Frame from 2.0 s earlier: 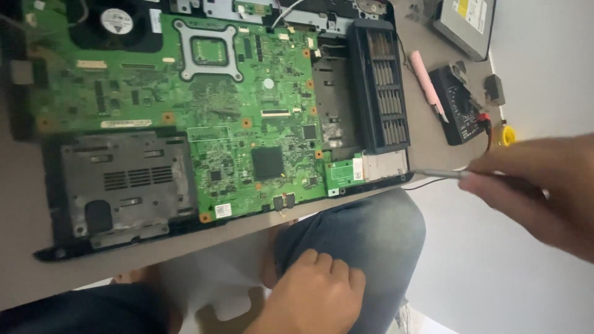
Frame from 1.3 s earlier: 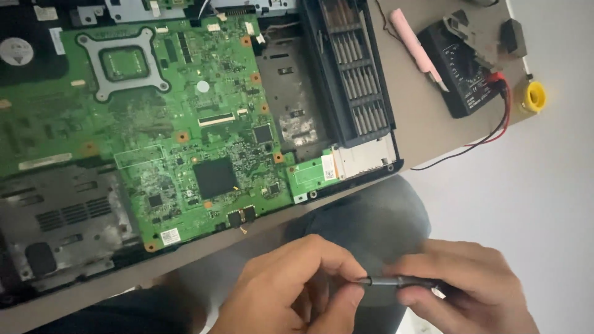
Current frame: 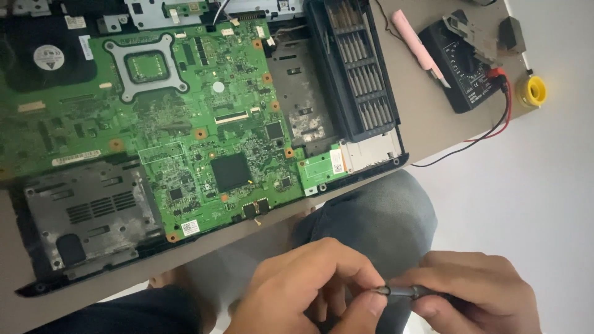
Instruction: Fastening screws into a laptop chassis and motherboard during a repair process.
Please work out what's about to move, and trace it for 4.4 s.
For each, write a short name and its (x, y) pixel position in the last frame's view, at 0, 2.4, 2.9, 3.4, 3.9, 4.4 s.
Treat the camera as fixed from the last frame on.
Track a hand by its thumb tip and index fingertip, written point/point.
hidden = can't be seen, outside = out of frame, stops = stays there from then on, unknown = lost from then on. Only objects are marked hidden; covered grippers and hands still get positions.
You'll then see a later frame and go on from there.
left hand: (381, 291)/(378, 293) outside/(355, 11) (353, 22)/(350, 31) (363, 33)/(348, 39) (373, 61)/(357, 44) (395, 17)/(393, 26)

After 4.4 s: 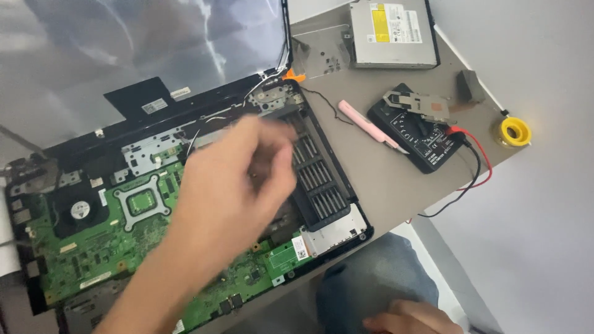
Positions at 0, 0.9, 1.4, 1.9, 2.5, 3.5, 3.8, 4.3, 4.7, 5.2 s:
dark gray precision screwdriver: hidden hidden outside outside outside outside outside (348, 278) (221, 236) (220, 263)
small metal screwdriver bit: hidden hidden hidden hidden hidden hidden hidden (188, 302) (102, 283) (98, 311)
left hand: (285, 158)/(288, 162) (283, 261)/(299, 249) (308, 252)/(314, 249) (310, 250)/(316, 247) (307, 205)/(311, 205) (313, 159)/(295, 151) (303, 135)/(294, 137) (149, 285)/(165, 311) (67, 305)/(116, 277) (94, 319)/(96, 299)
right hand: (364, 327)/(358, 324) outside/(366, 324) outside/(365, 328) outside/(364, 327) outside/(362, 328) (367, 327)/(359, 328) outside/(362, 323) (352, 288)/(343, 265) (215, 246)/(203, 231) (208, 274)/(200, 261)

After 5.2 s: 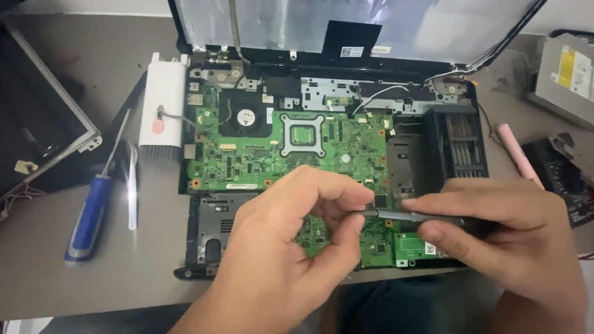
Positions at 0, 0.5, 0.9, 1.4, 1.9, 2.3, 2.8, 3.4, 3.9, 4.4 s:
dark gray precision screwdriver: (441, 221) (443, 230) (450, 234) (490, 250) (565, 292) (547, 280) (542, 273) (523, 265) (498, 262) (506, 268)
small metal screwdriver bit: (363, 213) (373, 227) (377, 233) (377, 236) (460, 259) (448, 256) (446, 252) (444, 252) stops
left hand: (354, 219)/(366, 201) (358, 231)/(373, 206) (370, 235)/(380, 208) (382, 243)/(381, 222) (392, 261)/(392, 255) (392, 255)/(391, 247) (391, 252)/(391, 245) (389, 250)/(386, 247) (393, 240)/(379, 252) (392, 242)/(380, 249)
right hand: (419, 225)/(404, 210) (425, 237)/(402, 206) (432, 249)/(412, 210) (479, 266)/(474, 231) (564, 309)/(540, 277) (540, 299)/(520, 267) (540, 294)/(517, 262) (498, 290)/(522, 248) (501, 273)/(578, 290) (498, 290)/(557, 283)

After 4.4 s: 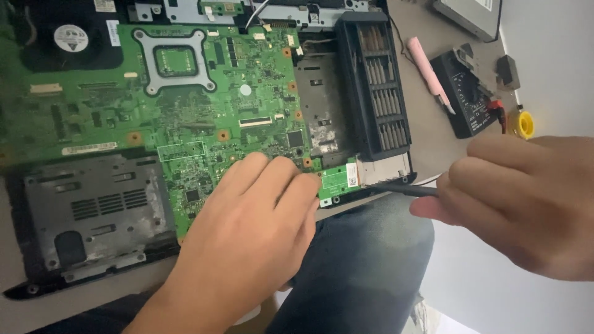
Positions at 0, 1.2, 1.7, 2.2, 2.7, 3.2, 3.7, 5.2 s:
dark gray precision screwdriver: (432, 192) (406, 177) (409, 182) (393, 184) (394, 189) (391, 193) stops
left hand: (315, 190)/(302, 202) (305, 190)/(296, 211) (295, 195)/(292, 215) (296, 190)/(291, 217) (296, 200)/(284, 226) (286, 201)/(287, 223) (275, 199)/(283, 223) (292, 200)/(293, 221)
right hand: (425, 217)/(478, 197) (465, 196)/(440, 188) (417, 199)/(476, 192) (436, 182)/(443, 192) (438, 186)/(464, 204) (394, 200)/(463, 225) (424, 187)/(454, 202) (404, 195)/(449, 219)

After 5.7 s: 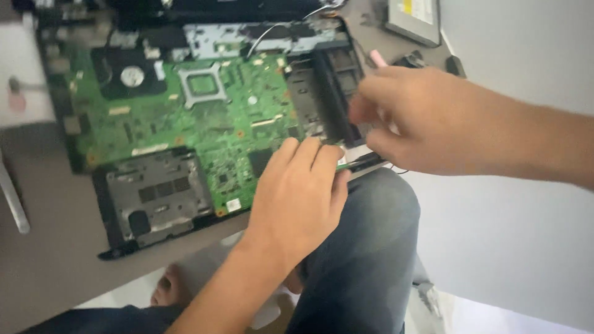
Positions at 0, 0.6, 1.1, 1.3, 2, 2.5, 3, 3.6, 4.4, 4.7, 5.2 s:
dark gray precision screwdriver: (373, 159) (388, 145) (404, 130) (398, 136) (374, 156) (377, 154) (375, 156) (366, 152) (372, 156) (375, 156) (369, 156)
small metal screwdriver bit: hidden hidden (380, 143) (363, 153) hidden hidden hidden hidden hidden hidden hidden
left hand: (345, 172)/(337, 163) (388, 146)/(382, 147) (337, 155)/(339, 156) (326, 158)/(330, 150) (281, 145)/(290, 134) (280, 149)/(286, 138) (272, 147)/(271, 150) (281, 153)/(279, 157) (282, 157)/(288, 158) (284, 157)/(291, 160) (291, 162)/(294, 168)
right hand: (376, 126)/(367, 125) (510, 84)/(470, 127) (494, 52)/(433, 103) (397, 124)/(392, 113) (407, 153)/(408, 151) (421, 126)/(426, 144) (389, 162)/(431, 156) (382, 155)/(402, 155) (372, 158)/(412, 179) (429, 155)/(420, 161) (399, 153)/(423, 158)

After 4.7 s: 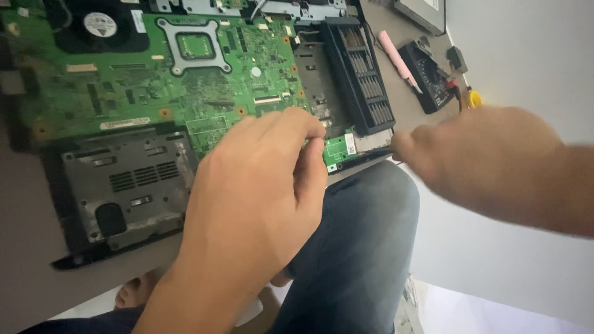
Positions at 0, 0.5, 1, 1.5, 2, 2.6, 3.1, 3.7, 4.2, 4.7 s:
dark gray precision screwdriver: (388, 150) (383, 150) (378, 152) (383, 152) (384, 150) (381, 151) (406, 151) (426, 226) (431, 236) (433, 237)
small metal screwdriver bit: hidden hidden hidden hidden hidden hidden (377, 153) (393, 195) (406, 231) (406, 229)
left hand: (309, 149)/(315, 152) (315, 155)/(318, 162) (317, 155)/(319, 164) (316, 158)/(320, 166) (316, 159)/(317, 165) (315, 159)/(317, 165) (327, 164)/(330, 166) (379, 152)/(377, 155) (346, 153)/(356, 160) (358, 150)/(364, 161)
right hand: (449, 153)/(438, 159) (417, 149)/(444, 156) (420, 129)/(434, 158) (430, 135)/(432, 159) (416, 145)/(431, 159) (424, 132)/(429, 152) (414, 158)/(444, 157) (447, 243)/(410, 259) (444, 246)/(424, 258) (455, 245)/(415, 264)

